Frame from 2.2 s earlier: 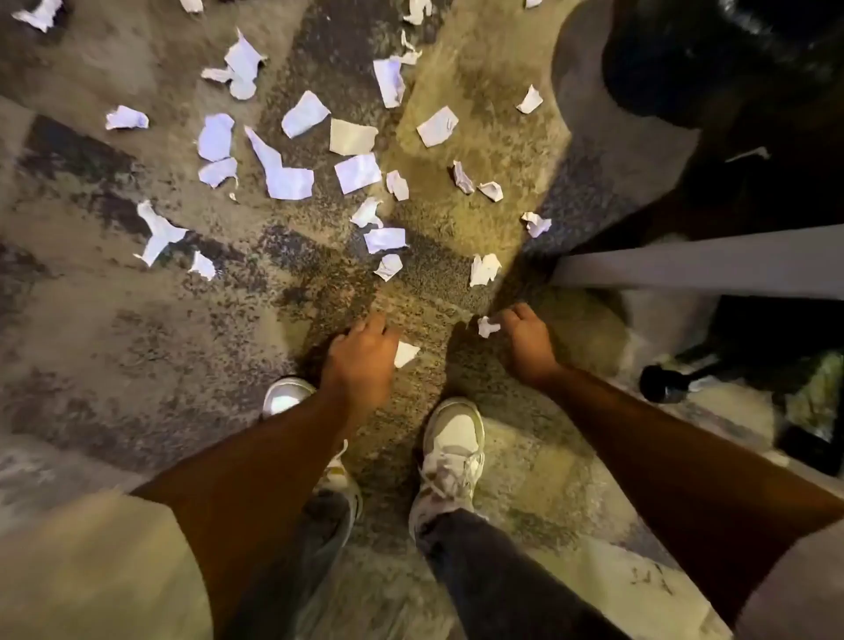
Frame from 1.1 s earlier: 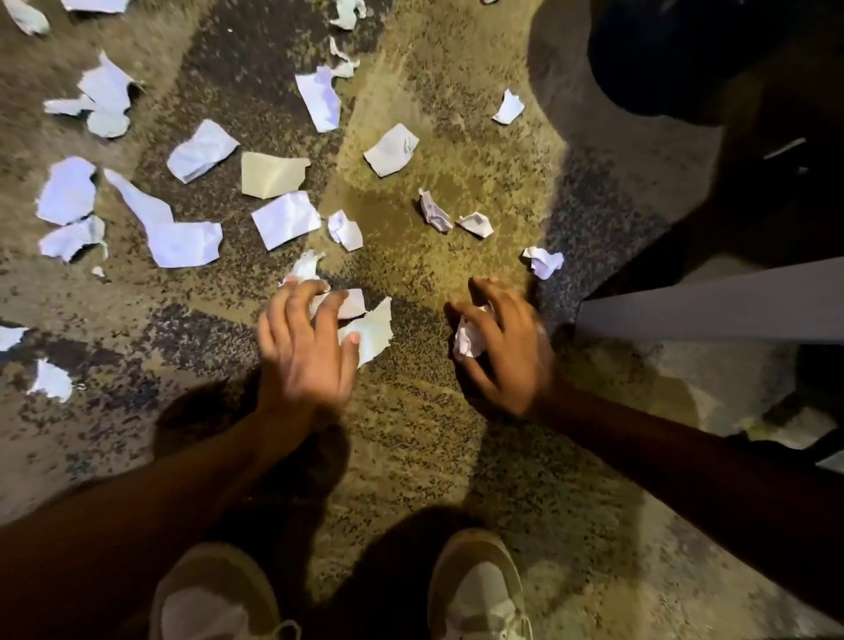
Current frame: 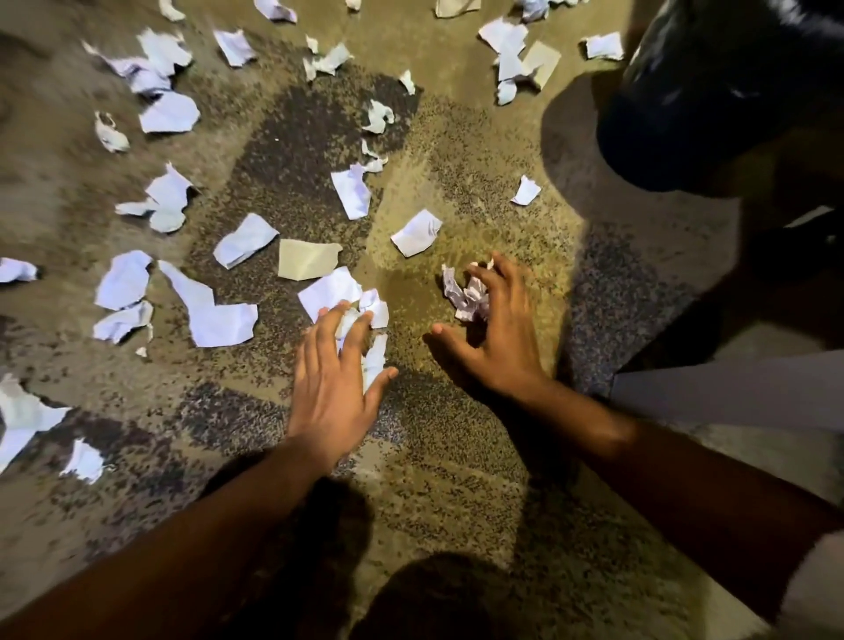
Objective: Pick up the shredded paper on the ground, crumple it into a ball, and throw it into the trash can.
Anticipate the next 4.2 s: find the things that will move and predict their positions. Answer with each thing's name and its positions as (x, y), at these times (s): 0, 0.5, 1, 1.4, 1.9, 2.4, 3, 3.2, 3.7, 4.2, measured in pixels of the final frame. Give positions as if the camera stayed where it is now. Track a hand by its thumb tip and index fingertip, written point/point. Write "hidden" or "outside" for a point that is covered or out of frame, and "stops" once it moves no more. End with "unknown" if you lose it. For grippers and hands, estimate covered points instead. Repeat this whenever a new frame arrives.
bunch of white and beige paper scraps: (367, 330) (359, 315) (353, 308) (351, 294) (364, 289) (399, 267) (482, 132) (629, 30) outside hidden
left hand: (390, 364)/(359, 312) (370, 338)/(365, 293) (356, 340)/(364, 294) (355, 322)/(354, 278) (357, 317)/(355, 276) (394, 267)/(398, 257) (508, 127)/(489, 94) outside outside outside/(500, 19)
right hand: (435, 325)/(469, 267) (417, 317)/(414, 291) (390, 274)/(390, 216) (386, 264)/(388, 260) (416, 243)/(421, 219) (409, 261)/(394, 251) (476, 117)/(472, 125) (602, 7)/outside outside outside

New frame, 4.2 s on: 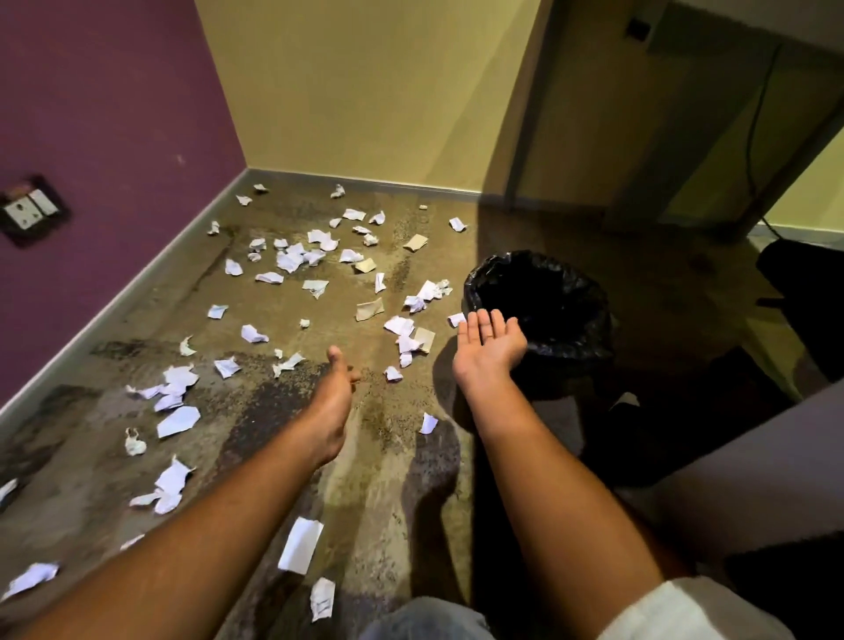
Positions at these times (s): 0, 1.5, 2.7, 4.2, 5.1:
bunch of white paper scraps: hidden (197, 585) (93, 627) (131, 613) (381, 395)
left hand: (334, 348)/(368, 377) (217, 599)/(193, 568) (137, 635)/(33, 638) (141, 625)/(159, 594) (372, 389)/(370, 369)
right hand: (508, 321)/(486, 312) (296, 576)/(298, 559) (104, 544)/(126, 472) (149, 591)/(129, 596) unknown

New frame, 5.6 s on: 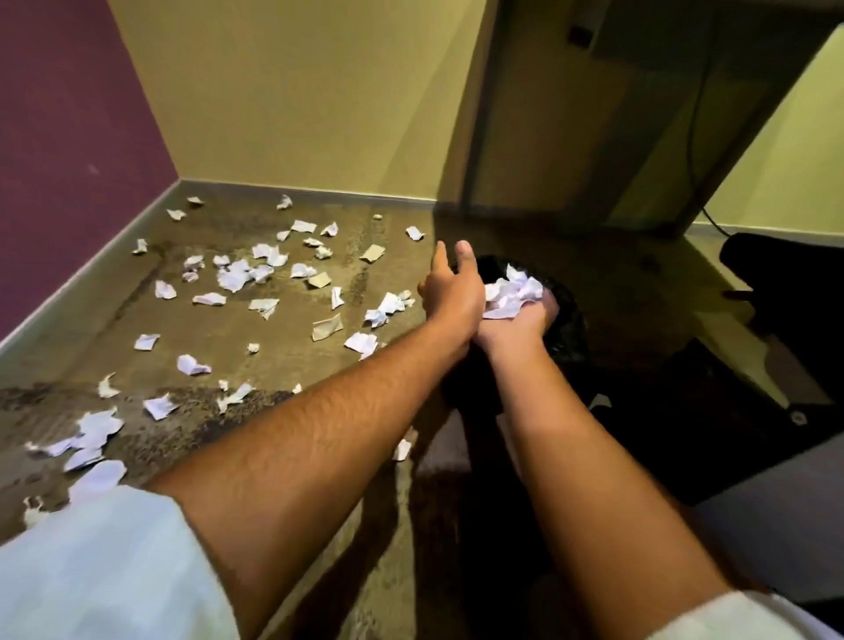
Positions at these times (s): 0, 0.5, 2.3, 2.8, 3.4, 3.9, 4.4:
bunch of white and cream paper scraps: (242, 510) (242, 510) (242, 510) (242, 510) (239, 454) (205, 502) (183, 541)
left hand: (463, 243)/(449, 243) (360, 306)/(368, 325) outside unknown
right hand: (507, 282)/(502, 275) (480, 314)/(492, 329) (212, 570)/(230, 492) (205, 565)/(248, 465) (214, 463)/(244, 413) (204, 499)/(235, 447) (185, 541)/(233, 477)

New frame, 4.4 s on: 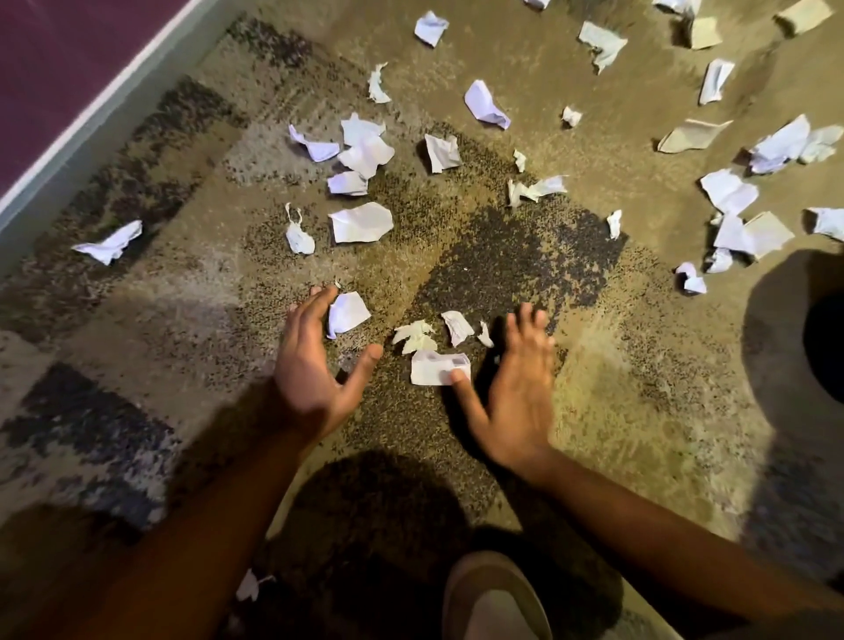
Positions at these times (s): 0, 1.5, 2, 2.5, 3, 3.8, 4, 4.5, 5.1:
bunch of white and cream paper scraps: (440, 354) (409, 349) (409, 349) (409, 349) (401, 352) (397, 345) (380, 324) (394, 314) (387, 321)
left hand: (375, 339)/(328, 287) (285, 435)/(250, 393) (293, 471)/(265, 479) (235, 539)/(217, 535) (381, 365)/(352, 351) (241, 244)/(221, 213) (348, 268)/(307, 224) (390, 292)/(336, 214) (375, 274)/(306, 213)
right hand: (456, 366)/(517, 313) (405, 374)/(435, 312) (406, 373)/(434, 315) (402, 373)/(432, 319) (418, 359)/(428, 305) (310, 253)/(301, 216) (342, 285)/(341, 266) (327, 94)/(337, 64) (359, 266)/(353, 265)

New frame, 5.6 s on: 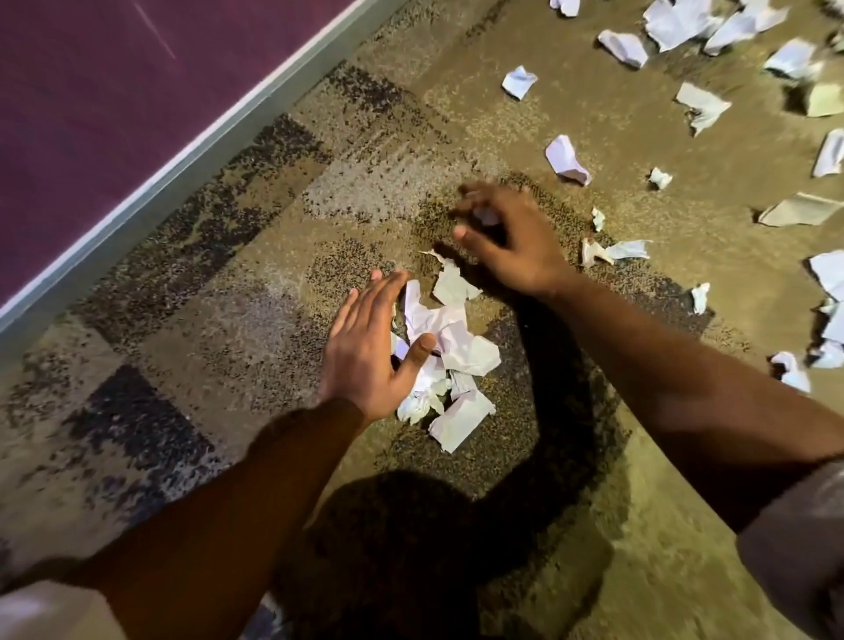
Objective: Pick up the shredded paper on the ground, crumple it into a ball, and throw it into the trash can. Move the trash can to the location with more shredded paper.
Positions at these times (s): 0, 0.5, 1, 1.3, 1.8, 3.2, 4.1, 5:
bunch of white and cream paper scraps: (443, 363) (457, 409) (459, 429) (458, 395) (434, 385) outside hidden hidden
left hand: (430, 328)/(397, 274) (459, 412)/(422, 330) (471, 455)/(434, 358) (431, 409)/(425, 346) (437, 395)/(400, 330) outside outside outside
right hand: (453, 227)/(463, 200) (437, 393)/(423, 341) (457, 494)/(440, 377) (445, 410)/(445, 336) (431, 385)/(419, 342) unknown

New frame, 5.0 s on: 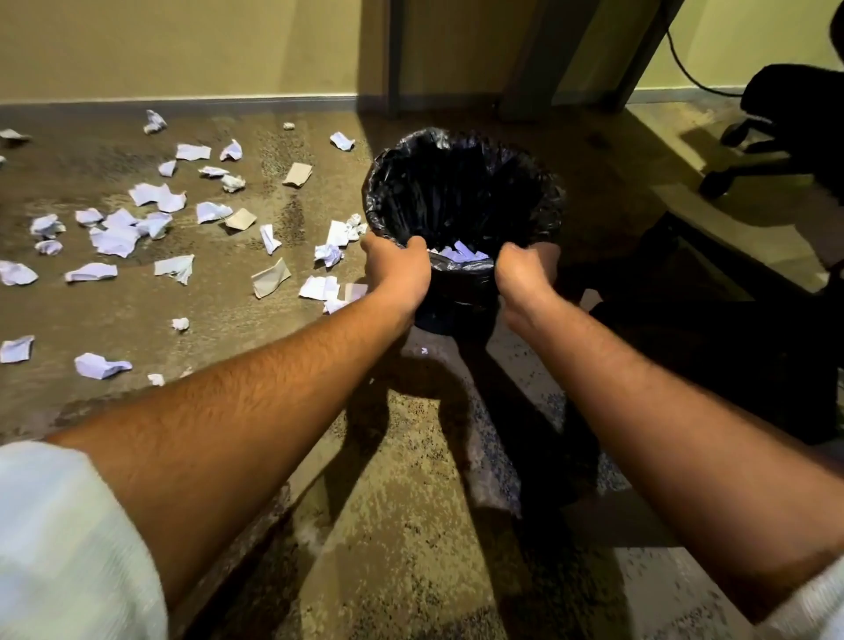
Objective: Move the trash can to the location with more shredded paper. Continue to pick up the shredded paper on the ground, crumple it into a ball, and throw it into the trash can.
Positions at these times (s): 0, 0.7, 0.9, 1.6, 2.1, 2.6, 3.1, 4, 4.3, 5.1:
black-lined trash can: (462, 224) (57, 279) outside outside stops
tiny white paper bits: (81, 594) (81, 594) (81, 594) (81, 594) (81, 594) (80, 585) (121, 559) (190, 515) (246, 484) (326, 430)
left hand: (410, 241)/(387, 240) outside outside outside (89, 593)/(65, 586) (86, 584)/(82, 584) (149, 535)/(151, 517) (181, 495)/(199, 484) (242, 463)/(257, 457) (314, 415)/(339, 406)
right hand: (502, 242)/(516, 253) (161, 306)/(185, 293) outside/(5, 386) outside (172, 514)/(176, 482) (140, 496)/(157, 492) (165, 523)/(166, 523) (227, 463)/(224, 453) (371, 367)/(370, 362) (338, 400)/(336, 397)

